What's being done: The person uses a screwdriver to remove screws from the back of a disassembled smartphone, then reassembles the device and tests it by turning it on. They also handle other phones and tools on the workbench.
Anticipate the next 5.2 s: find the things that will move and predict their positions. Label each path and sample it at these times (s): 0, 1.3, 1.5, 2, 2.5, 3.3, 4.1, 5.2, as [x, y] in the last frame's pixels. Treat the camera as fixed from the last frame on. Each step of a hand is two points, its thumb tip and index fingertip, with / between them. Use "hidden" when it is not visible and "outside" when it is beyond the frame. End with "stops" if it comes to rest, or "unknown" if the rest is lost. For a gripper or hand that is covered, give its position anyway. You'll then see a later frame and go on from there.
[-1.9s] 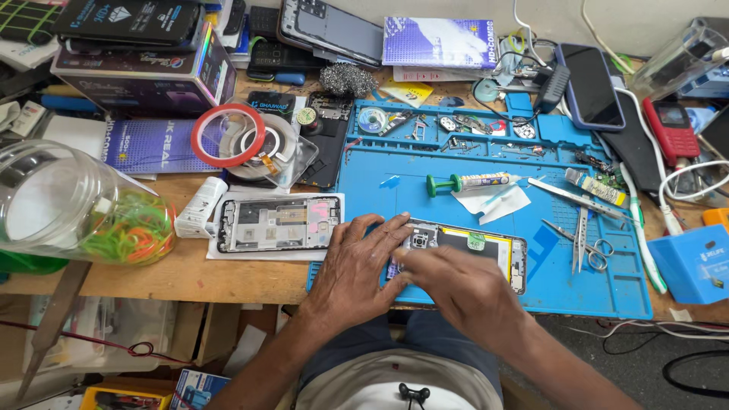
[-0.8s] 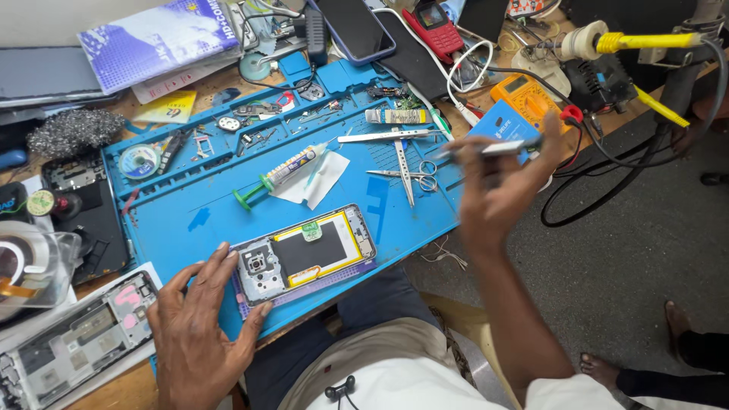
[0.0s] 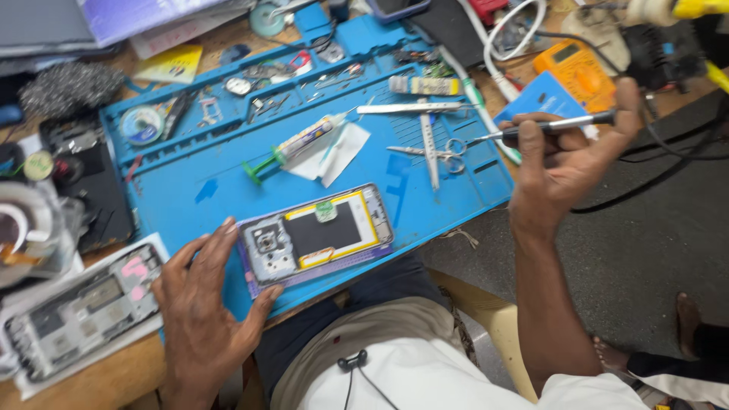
black and silver precision screwdriver: [552, 126] [321, 187] [310, 193] [303, 199] [245, 246] [256, 242] [247, 73] [278, 158]
opened smartphone with yellow-edged battery: [317, 235] [307, 240] [302, 239] [299, 239] [297, 242] [306, 237] [309, 238] [301, 241]
right hand: [530, 129]/[619, 103] [304, 204]/[329, 148] [294, 209]/[315, 154] [289, 216]/[302, 165] [246, 255]/[212, 225] [255, 262]/[224, 225] [240, 84]/[226, 19] [259, 170]/[262, 110]

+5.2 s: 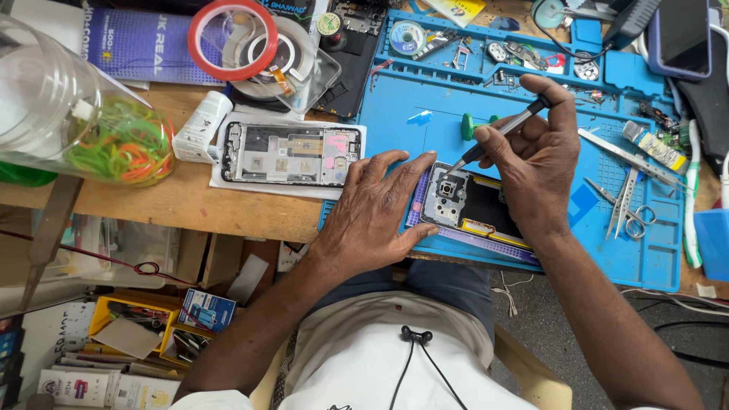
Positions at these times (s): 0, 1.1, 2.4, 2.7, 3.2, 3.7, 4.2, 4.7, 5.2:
black and silver precision screwdriver: [501, 131] [495, 134] [484, 157] [458, 162] [464, 160] [448, 160] [460, 164] [564, 101] [536, 56]
left hand: [433, 233]/[429, 150] [431, 231]/[431, 184] [432, 233]/[428, 155] [439, 234]/[429, 149] [437, 233]/[424, 147] [438, 228]/[423, 148] [437, 229]/[431, 154] [430, 231]/[453, 192] [434, 231]/[451, 188]
right hand: [478, 131]/[522, 85] [472, 138]/[514, 87] [458, 166]/[488, 117] [442, 176]/[444, 135] [440, 175]/[449, 129] [439, 174]/[434, 128] [450, 182]/[461, 131] [539, 105]/[618, 50] [516, 66]/[564, 4]

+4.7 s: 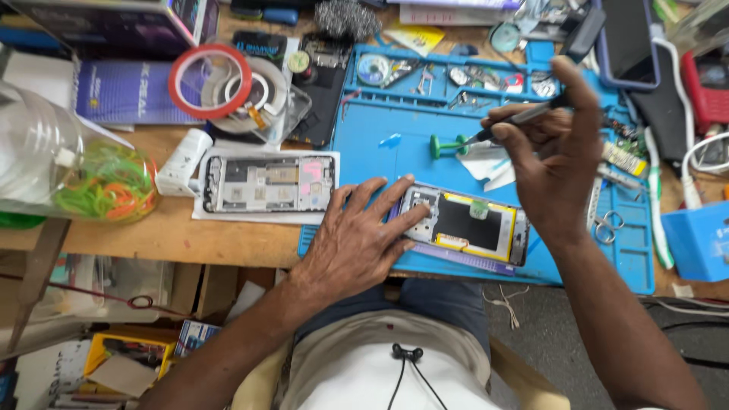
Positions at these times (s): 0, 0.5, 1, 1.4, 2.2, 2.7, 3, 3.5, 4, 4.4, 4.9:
black and silver precision screwdriver: [515, 120] [489, 80] [500, 91] [494, 164] [492, 167] [454, 185] [451, 189] [455, 182] [609, 185] [570, 213] [574, 223]
left hand: [407, 248]/[426, 209] [411, 248]/[423, 206] [412, 247]/[413, 191] [412, 248]/[411, 188] [414, 249]/[411, 188] [414, 249]/[412, 189] [414, 247]/[411, 188] [412, 248]/[418, 203] [409, 256]/[420, 218] [422, 251]/[434, 197] [424, 269]/[430, 205]
right hand: [495, 124]/[553, 74] [474, 89]/[506, 34] [482, 100]/[529, 45] [484, 168]/[521, 122] [483, 173]/[516, 129] [439, 204]/[448, 162] [442, 197]/[446, 155] [444, 195]/[449, 154] [587, 187]/[647, 133] [557, 227]/[579, 188] [486, 299]/[500, 247]

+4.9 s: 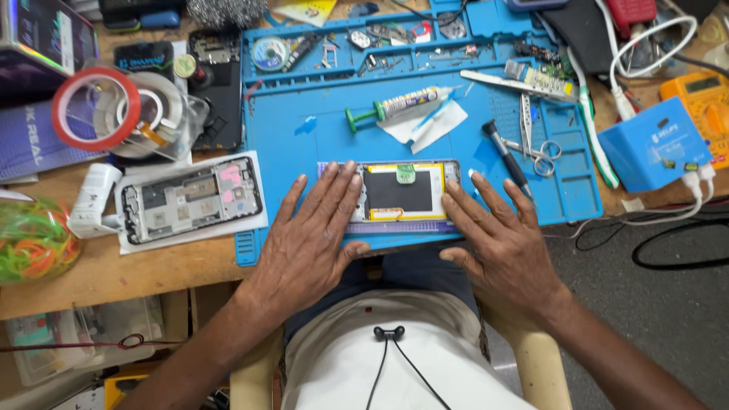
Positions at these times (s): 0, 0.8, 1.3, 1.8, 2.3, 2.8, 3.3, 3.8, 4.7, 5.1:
black and silver precision screwdriver: [507, 159] [500, 152] [580, 137] [541, 22] outside [527, 3] outside outside [510, 194] [508, 191]
opened smartphone with yellow-edged battery: [396, 191] [382, 196] [371, 195] [369, 193] [364, 198] [364, 207] [366, 201] [380, 186] [368, 187] [367, 187]
left hand: [367, 243]/[356, 178] [401, 226]/[431, 182] [404, 240]/[440, 201] [421, 267]/[437, 210] [415, 273]/[430, 216] [410, 250]/[427, 225] [412, 268]/[426, 220] [409, 189]/[416, 159] [402, 218]/[415, 200] [402, 219]/[419, 198]
right hand: [439, 258]/[443, 202] [513, 182]/[512, 145] [579, 153]/[583, 115] [513, 48]/outside [543, 5]/outside [508, 26]/outside [527, 15]/outside outside [485, 199]/[550, 173] [483, 195]/[545, 168]

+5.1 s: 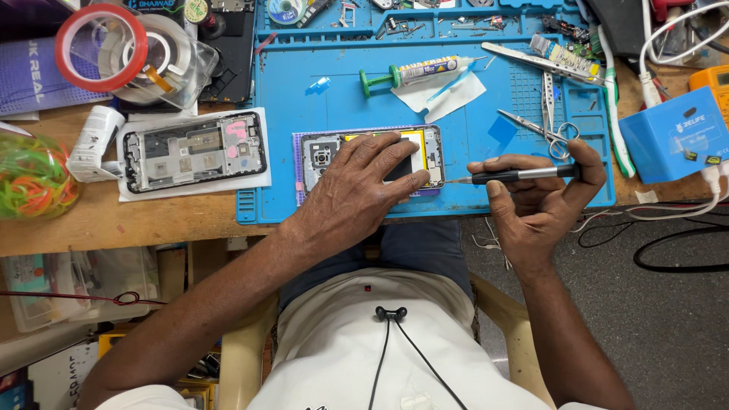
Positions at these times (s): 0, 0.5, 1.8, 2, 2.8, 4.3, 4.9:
black and silver precision screwdriver: [518, 175] [519, 172] [486, 169] [461, 167] [458, 166] [632, 202] [654, 193]
left hand: [405, 197]/[425, 176] [395, 201]/[434, 183] [395, 193]/[421, 161] [395, 194]/[423, 162] [388, 191]/[424, 162] [430, 198]/[456, 178] [475, 171]/[512, 155]
right hand: [491, 179]/[561, 153] [493, 175]/[565, 149] [470, 182]/[512, 139] [438, 179]/[459, 129] [441, 189]/[451, 143] [609, 197]/[720, 181] [637, 189]/[675, 165]

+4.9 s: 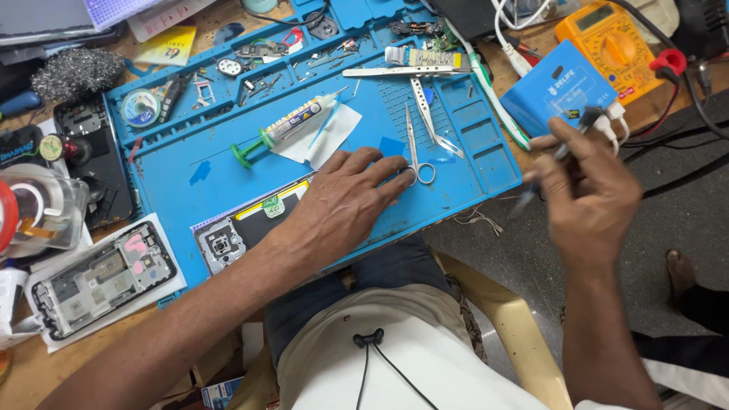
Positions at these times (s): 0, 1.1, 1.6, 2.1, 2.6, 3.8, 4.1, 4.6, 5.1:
black and silver precision screwdriver: [558, 157] [538, 131] [630, 81] [548, 72] [468, 149] [381, 183] [384, 183] [392, 180] [389, 189]
left hand: [383, 195]/[413, 168] [427, 149]/[466, 117] [422, 154]/[449, 124] [335, 190]/[359, 143] [295, 256]/[290, 231] [329, 269]/[327, 231] [332, 270]/[330, 229] [331, 269]/[333, 230] [331, 267]/[326, 233]
right hand: [544, 157]/[566, 125] [522, 162]/[522, 132] [580, 103]/[693, 28] [523, 88]/[597, 17] [443, 170]/[499, 126] [369, 190]/[407, 143] [371, 190]/[408, 143] [381, 187]/[424, 141] [378, 194]/[418, 153]

